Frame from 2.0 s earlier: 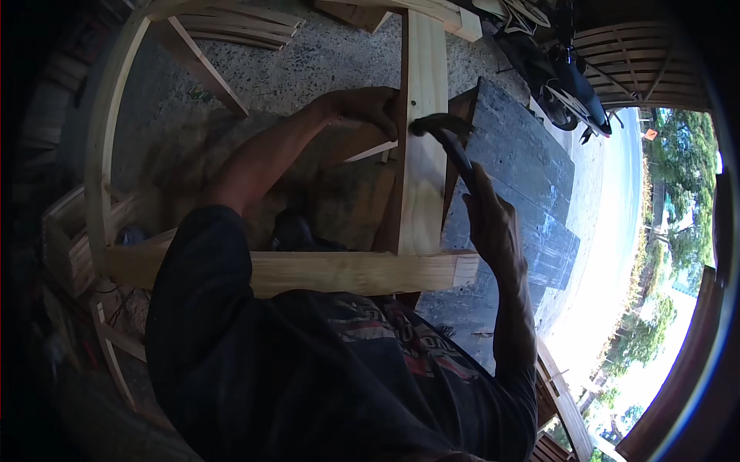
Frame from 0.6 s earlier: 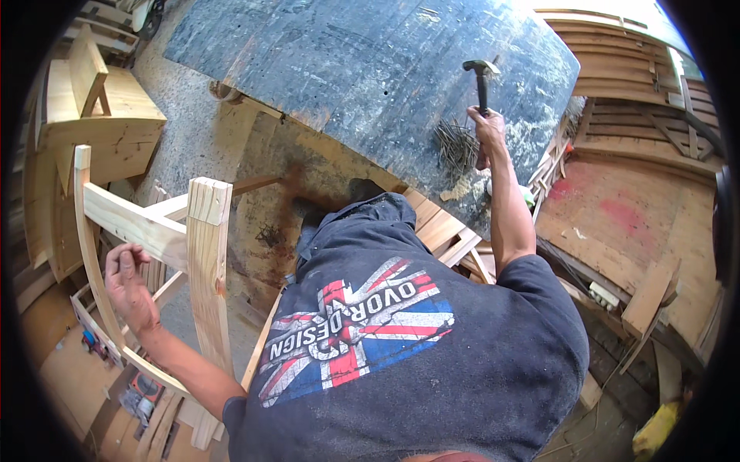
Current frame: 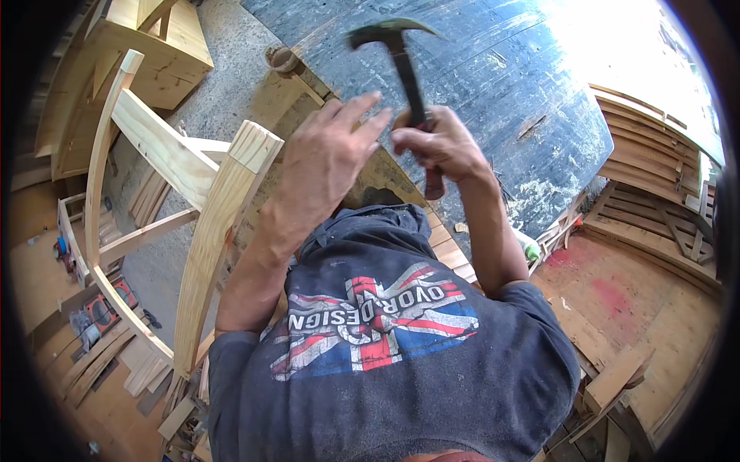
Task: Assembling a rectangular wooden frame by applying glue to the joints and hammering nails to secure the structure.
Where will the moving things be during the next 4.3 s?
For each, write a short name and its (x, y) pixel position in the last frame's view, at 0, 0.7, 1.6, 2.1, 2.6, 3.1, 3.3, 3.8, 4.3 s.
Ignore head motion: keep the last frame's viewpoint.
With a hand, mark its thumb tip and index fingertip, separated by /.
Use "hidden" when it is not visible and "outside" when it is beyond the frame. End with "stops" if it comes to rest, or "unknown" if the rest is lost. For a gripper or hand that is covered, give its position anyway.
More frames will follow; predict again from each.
black claw hammer: (409, 90) (437, 156) (422, 93) (301, 30) (163, 20) (144, 99) hidden (124, 8) hidden
long steel nail: hidden (376, 155) (369, 141) (142, 156) (148, 147) (150, 147) (148, 147) (140, 150) (149, 148)
left hand: (373, 139)/(380, 122) (369, 162)/(368, 164) (361, 159)/(362, 156) (141, 161)/(141, 166) (148, 154)/(145, 159) (150, 155)/(146, 160) (150, 156)/(147, 159) (143, 155)/(142, 162) (150, 154)/(146, 160)
right hand: (397, 135)/(401, 135) (441, 174)/(447, 170) (412, 119)/(405, 114) (316, 57)/(314, 48) (187, 31)/(179, 11) (164, 86)/(161, 81) unknown

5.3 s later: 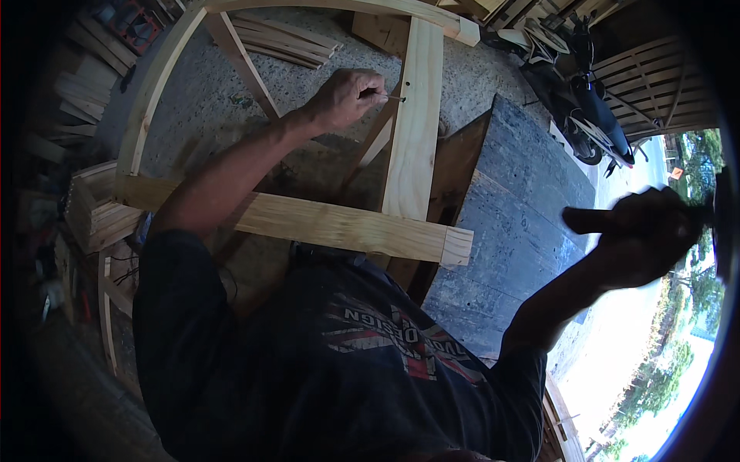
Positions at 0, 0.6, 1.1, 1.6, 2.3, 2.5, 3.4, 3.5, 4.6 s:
black claw hammer: (688, 217) (656, 203) (592, 188) (503, 217) (156, 183) (91, 301) (132, 185) (126, 192) hidden
long steel nail: (392, 97) (393, 97) (381, 62) (241, 111) (125, 192) (126, 192) (127, 190) (126, 191) (137, 193)
left hand: (384, 99)/(376, 95) (385, 98)/(376, 95) (363, 71)/(355, 72) (156, 189)/(156, 186) (122, 200)/(121, 198) (124, 198)/(120, 196) (125, 196)/(123, 192) (124, 196)/(121, 193) (134, 193)/(131, 189)
right hand: (677, 230)/(663, 185) (673, 202)/(638, 184) (567, 211)/(573, 186) (485, 237)/(503, 212) (167, 234)/(172, 198) unknown

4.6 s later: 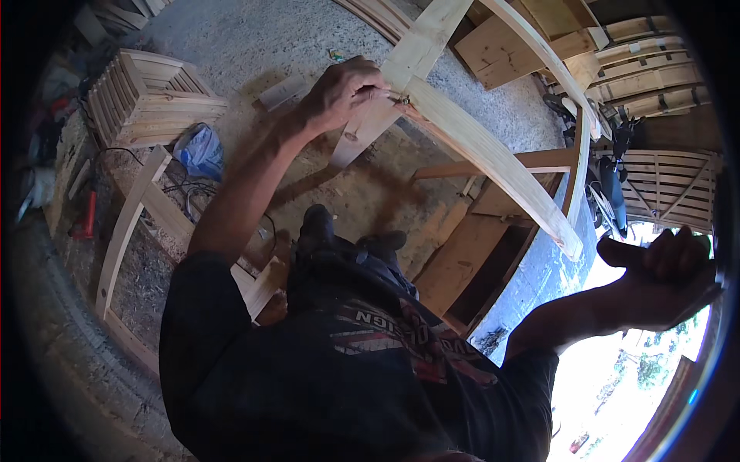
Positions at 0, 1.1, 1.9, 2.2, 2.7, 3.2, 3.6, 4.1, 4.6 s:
black claw hammer: (676, 263) (486, 148) (440, 160) (441, 184) (464, 174) (458, 170) (434, 165) (507, 166) (581, 139)
pale wooden frame with legs: (491, 158) (491, 158) (494, 154) (496, 158) (491, 157) (492, 155) (493, 156) (487, 91) (487, 91)
long steel nail: (392, 98) (406, 82) hidden hidden hidden (395, 55) (403, 75) hidden hidden
left hand: (383, 94)/(381, 88) (392, 111)/(402, 90) (399, 109)/(396, 54) (395, 107)/(386, 50) (390, 104)/(384, 52) (392, 104)/(399, 62) (389, 104)/(402, 78) (375, 52)/(384, 32) outside
right hand: (701, 280)/(684, 253) (486, 195)/(494, 170) (459, 188)/(460, 169) (456, 208)/(460, 189) (461, 201)/(467, 197) (458, 200)/(465, 193) (449, 188)/(456, 176) (511, 193)/(508, 184) (579, 156)/(561, 148)

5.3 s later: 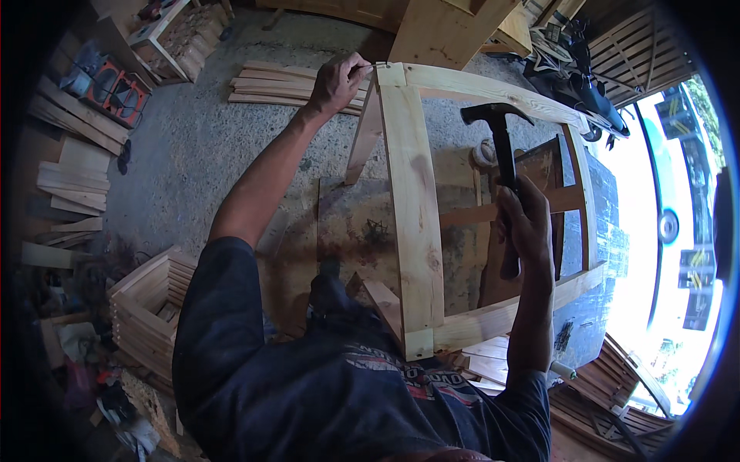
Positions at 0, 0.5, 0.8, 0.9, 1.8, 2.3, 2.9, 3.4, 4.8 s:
black claw hammer: (505, 159) (616, 124) (424, 92) (532, 58) (521, 104) (563, 85) (582, 60) (589, 56) (601, 316)
long steel nail: (377, 65) (380, 68) (381, 67) (382, 67) (394, 58) (401, 68) (400, 70) (398, 70) hidden
left hand: (369, 68)/(362, 67) (373, 71)/(365, 69) (374, 74)/(367, 72) (372, 75)/(366, 73) (381, 57)/(376, 57) (395, 69)/(387, 66) (394, 70)/(384, 68) (390, 71)/(383, 69) (427, 199)/(440, 161)
right hand: (503, 189)/(496, 182) (614, 107)/(615, 93) (441, 109)/(439, 90) (527, 71)/(514, 69) (516, 125)/(515, 111) (550, 113)/(561, 94) (567, 77)/(561, 71) (576, 68)/(572, 51) (587, 313)/(587, 315)

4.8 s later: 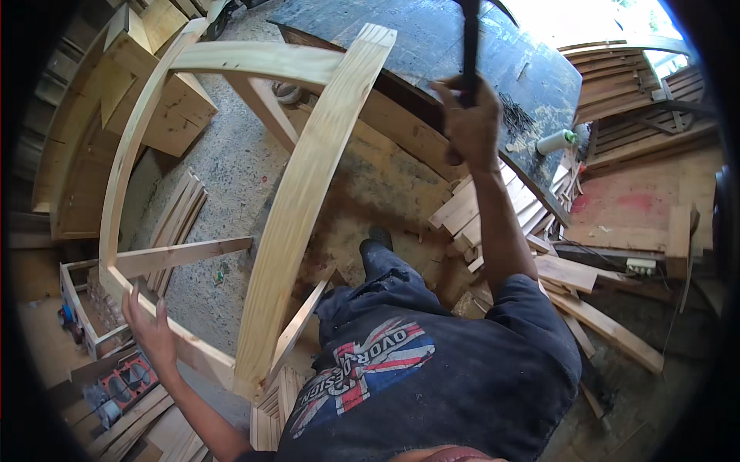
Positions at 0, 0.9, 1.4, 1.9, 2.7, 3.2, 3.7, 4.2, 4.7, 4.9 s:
black claw hammer: (469, 64) (490, 91) stops
pale wooden frame with legs: (295, 208) (295, 208) (317, 254) (338, 271) (389, 314) (378, 311) (375, 307) (319, 252) (339, 254) (338, 250)
left hand: (159, 304)/(133, 288) (137, 328)/(143, 340) (119, 294)/(134, 301) (87, 370)/(101, 365) outside outside unknown
right hand: (437, 93)/(445, 91) (449, 2)/(454, 2) (238, 55)/(256, 65) (335, 29)/(343, 59) outside (229, 154)/(237, 147) (234, 127)/(232, 116) (250, 102)/(249, 84) (298, 157)/(303, 149) (307, 169)/(310, 164)

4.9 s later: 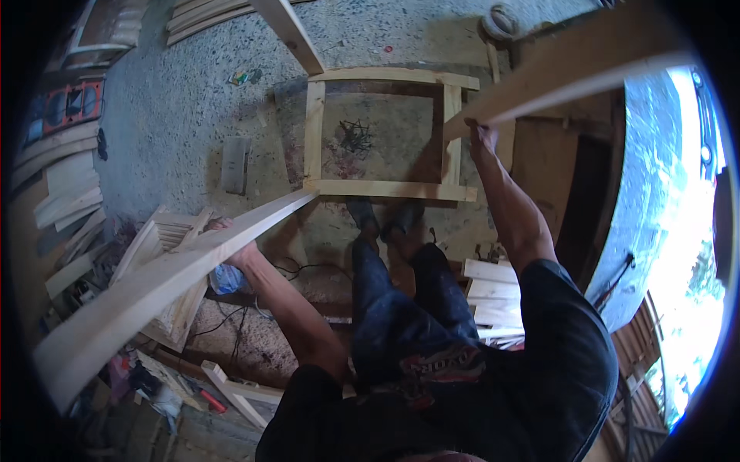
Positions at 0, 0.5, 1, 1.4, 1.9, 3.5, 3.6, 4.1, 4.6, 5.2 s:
pale wooden frame with legs: (382, 187) (376, 177) (375, 176) (383, 181) (383, 181) (254, 394) (258, 384) (232, 342) (210, 316) (277, 319)
white glue bottle with green cap: hidden hidden (595, 364) (591, 361) (587, 357) outside outside hidden hidden hidden
left hand: (203, 237)/(216, 228) (246, 240)/(254, 233) (189, 295)/(189, 276) (138, 335)/(123, 324) (197, 404)/(168, 417) (199, 353)/(143, 347) (207, 344)/(147, 337) (216, 344)/(163, 329) (218, 351)/(163, 337) (210, 338)/(163, 327)
right hand: (466, 117)/(470, 114) (448, 131)/(456, 125) (490, 225)/(495, 204) (600, 326)/(606, 321) (591, 343)/(593, 326) (159, 448)/(123, 416) (152, 443)/(96, 385) unknown

